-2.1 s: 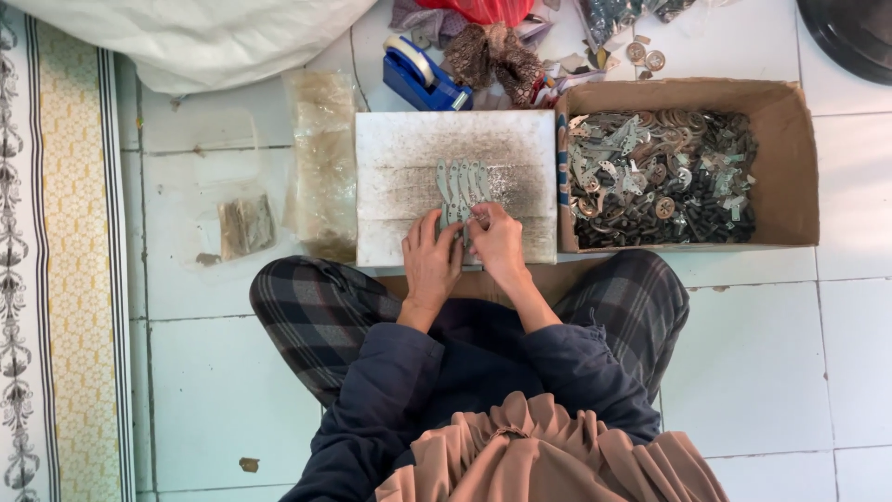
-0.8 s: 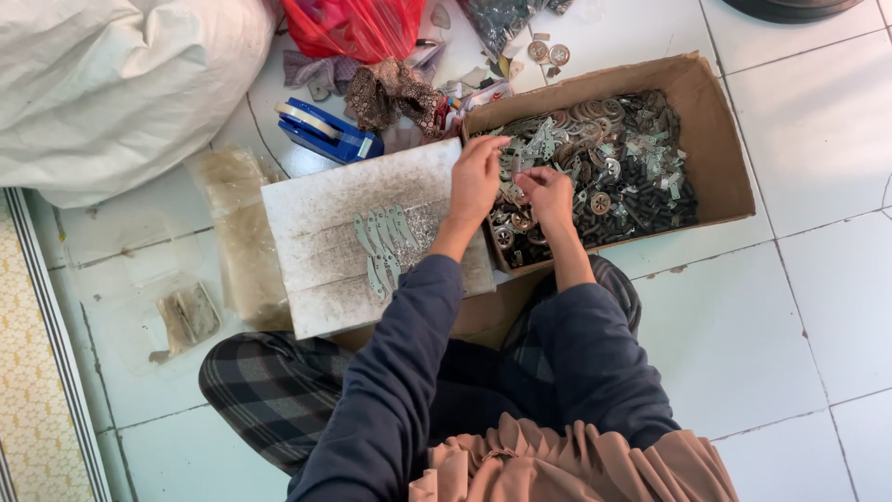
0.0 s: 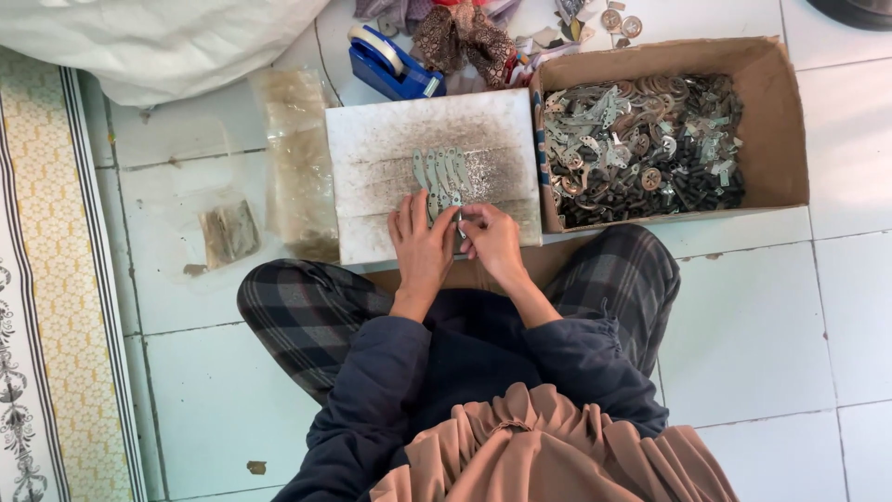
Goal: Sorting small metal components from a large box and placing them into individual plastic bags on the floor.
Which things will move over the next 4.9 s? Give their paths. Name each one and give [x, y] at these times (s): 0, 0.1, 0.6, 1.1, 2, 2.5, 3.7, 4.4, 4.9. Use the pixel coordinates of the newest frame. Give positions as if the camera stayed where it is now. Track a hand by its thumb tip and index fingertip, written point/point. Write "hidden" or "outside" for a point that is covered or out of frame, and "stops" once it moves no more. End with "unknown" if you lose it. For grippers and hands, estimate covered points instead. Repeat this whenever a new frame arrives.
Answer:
curved flat metal piece: hidden hidden hidden hidden [564, 137] [465, 233] [479, 221] stops
left hand: [454, 220]/[454, 207] [452, 219]/[453, 207] [555, 154]/[573, 145] [560, 125]/[556, 125] [569, 137]/[564, 137] [465, 223]/[462, 214] [466, 239]/[468, 227] [467, 239]/[469, 227] [459, 242]/[460, 227]
right hand: [460, 224]/[459, 214] [459, 225]/[459, 214] [577, 155]/[577, 147] [578, 139]/[584, 135] [580, 159]/[583, 149] [482, 245]/[480, 237] [486, 239]/[487, 225] [481, 239]/[483, 227] [471, 244]/[468, 227]

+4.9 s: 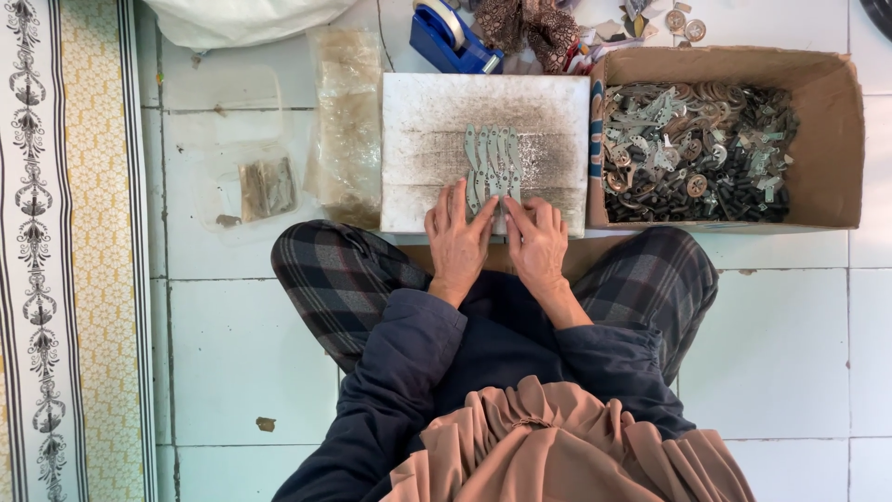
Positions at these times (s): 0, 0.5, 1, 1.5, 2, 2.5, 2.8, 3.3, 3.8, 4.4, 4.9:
clear plastic bag: [347, 167] [347, 167] [347, 167] [347, 167] [339, 158] [331, 164] [357, 163] [430, 201] [456, 227] [437, 277] [474, 267]
left hand: [493, 214]/[497, 198] [487, 222]/[491, 197] [486, 222]/[488, 197] [370, 192]/[374, 175] [326, 190]/[314, 176] [294, 184]/[282, 168] [308, 193]/[296, 178] [357, 201]/[340, 192] [411, 222]/[413, 174] [491, 249]/[472, 228] [477, 249]/[467, 221]
right hand: [505, 216]/[505, 199] [499, 217]/[495, 200] [497, 218]/[497, 201] [386, 195]/[377, 193] [353, 177]/[347, 165] [351, 166]/[332, 155] [391, 207]/[402, 184] [473, 225]/[472, 225] [523, 216]/[524, 186] [489, 254]/[490, 247] [500, 245]/[503, 244]

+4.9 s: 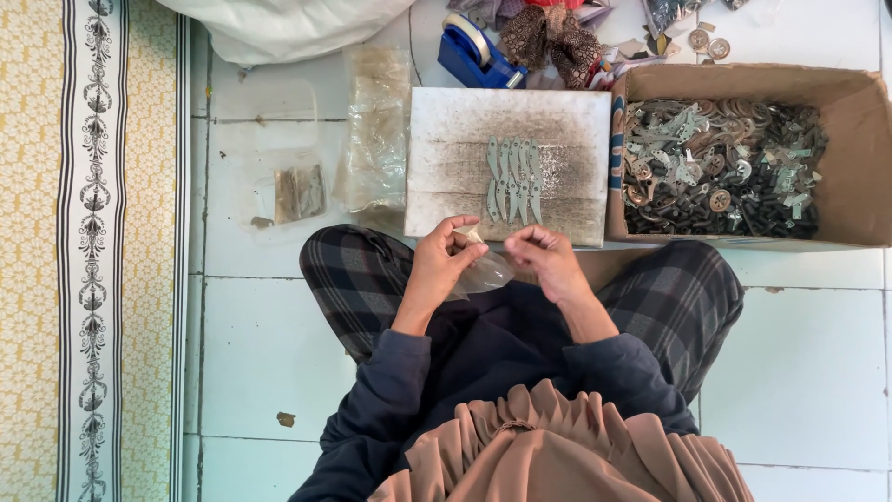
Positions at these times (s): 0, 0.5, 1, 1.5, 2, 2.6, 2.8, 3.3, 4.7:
clear plastic bag: [482, 266] [479, 246] [483, 245] [481, 249] [483, 241] [475, 220] [481, 215] [490, 216] [464, 204]
curved flat metal piece: [535, 204] [533, 194] [494, 218] [491, 221] hidden hidden hidden hidden hidden
curved flat metal piece: [535, 160] [535, 160] [535, 160] [535, 160] [535, 160] [535, 160] [541, 168] [492, 169] hidden
curved flat metal piece: [524, 204] [524, 204] [524, 204] [524, 204] [524, 204] hidden hidden hidden [466, 185]
left hand: [484, 247]/[476, 220] [471, 218]/[464, 195] [474, 214]/[469, 190] [469, 214]/[474, 202] [462, 211]/[466, 202] [449, 178]/[454, 181] [450, 181]/[469, 186] [472, 176]/[487, 165] [429, 182]/[447, 161]
right hand: [506, 244]/[510, 243] [538, 207]/[541, 202] [501, 222]/[499, 217] [498, 235]/[499, 227] [507, 223]/[500, 211] [535, 170]/[541, 170] [548, 171]/[550, 172] [508, 189]/[508, 176] [494, 186]/[493, 177]

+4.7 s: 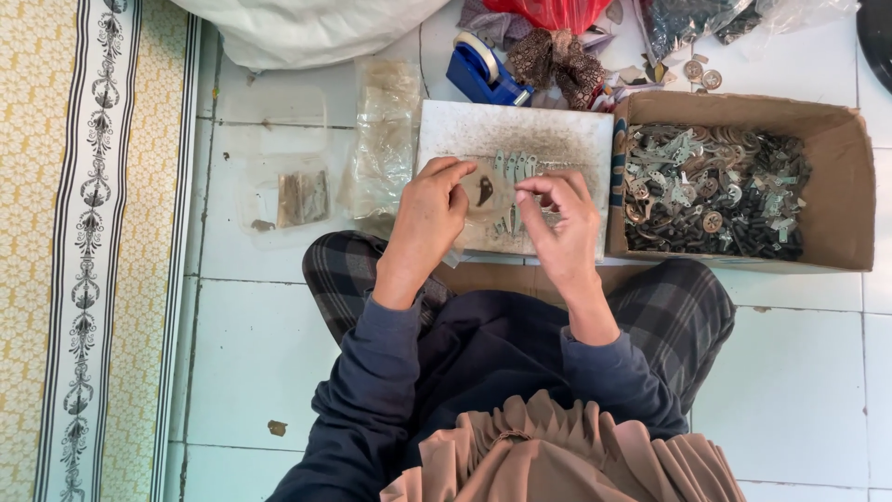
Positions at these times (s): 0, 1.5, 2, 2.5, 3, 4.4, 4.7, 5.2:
clear plastic bag: [484, 209] [460, 202] [466, 193] [465, 201] [459, 195] [451, 181] [446, 182] [446, 162]
curved flat metal piece: [505, 203] [505, 203] [517, 208] [458, 164] hidden hidden hidden hidden
curved flat metal piece: [494, 203] [494, 203] [494, 203] hidden hidden [500, 141] hidden hidden
left hand: [456, 186]/[474, 166] [419, 194]/[438, 161] [432, 184]/[447, 153] [431, 178]/[447, 150] [436, 180]/[447, 145] [423, 174]/[440, 141] [419, 168]/[435, 134] [410, 159]/[429, 117]
right hand: [518, 193]/[518, 184] [503, 205]/[514, 199] [517, 204]/[521, 202] [498, 170]/[494, 161] [477, 194]/[485, 166] [516, 156]/[510, 148] [456, 167]/[456, 171] [526, 170]/[533, 155]

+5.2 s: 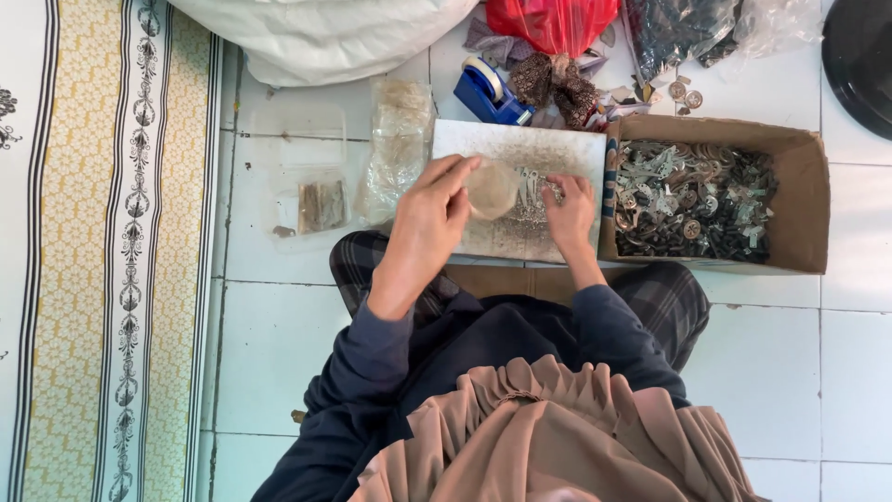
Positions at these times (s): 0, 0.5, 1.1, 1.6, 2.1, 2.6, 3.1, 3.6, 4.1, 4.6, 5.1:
clear plastic bag: [491, 192] [504, 212] [500, 217] [495, 200] [492, 195] [485, 194] [488, 191] [499, 200] [493, 200] [501, 193] [503, 185]
curved flat metal piece: [542, 187] [539, 184] [506, 203] hidden hidden hidden hidden hidden hidden hidden hidden
curved flat metal piece: [524, 187] [524, 187] [524, 187] [524, 187] [524, 187] [524, 187] [524, 187] [540, 178] [565, 164] hidden hidden
left hand: [461, 189]/[478, 156] [475, 211]/[499, 179] [477, 198]/[493, 167] [465, 198]/[481, 163] [458, 196]/[474, 161] [452, 192]/[466, 159] [455, 191]/[472, 157] [467, 200]/[484, 168] [466, 204]/[479, 171] [466, 196]/[481, 160] [474, 193]/[486, 154]
right hand: [541, 191]/[548, 178] [536, 193]/[544, 178] [516, 192]/[507, 183] [522, 198]/[532, 171] [541, 185]/[548, 169] [524, 166]/[529, 148] [509, 199]/[522, 193] [515, 194]/[524, 198] [582, 183]/[584, 176] [549, 166]/[550, 158] [508, 190]/[518, 186]

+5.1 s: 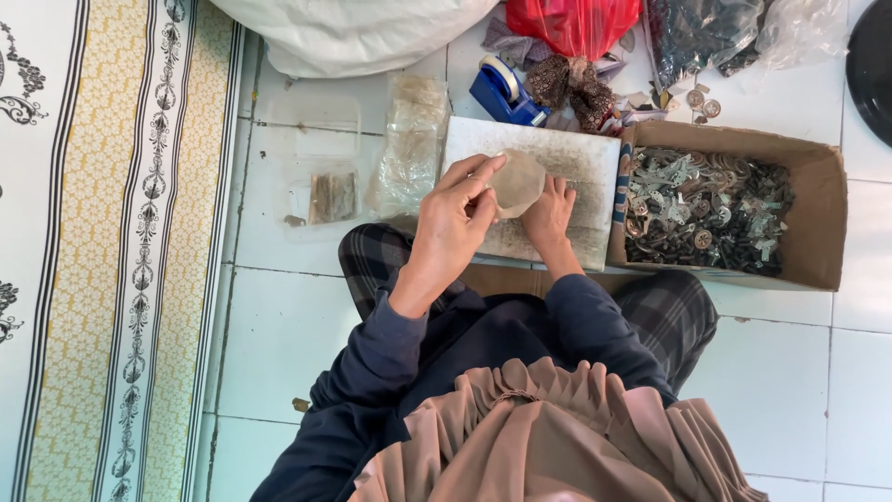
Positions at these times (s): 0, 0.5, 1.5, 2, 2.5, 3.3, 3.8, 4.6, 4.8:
clear plastic bag: [517, 184] [505, 184] [491, 192] [516, 169] [527, 209] [539, 237] stops
left hand: [488, 191]/[501, 153] [476, 188]/[490, 157] [469, 177]/[465, 143] [441, 180]/[447, 157] [473, 234]/[477, 205] [518, 265]/[531, 257] [513, 271]/[527, 267] stops
right hand: [520, 190]/[530, 187] [546, 184]/[548, 182] [508, 189]/[502, 176] [547, 155]/[537, 148] [538, 247]/[532, 239] [597, 263]/[572, 243] [516, 218]/[520, 190] [526, 206]/[527, 192] [527, 205]/[523, 186]

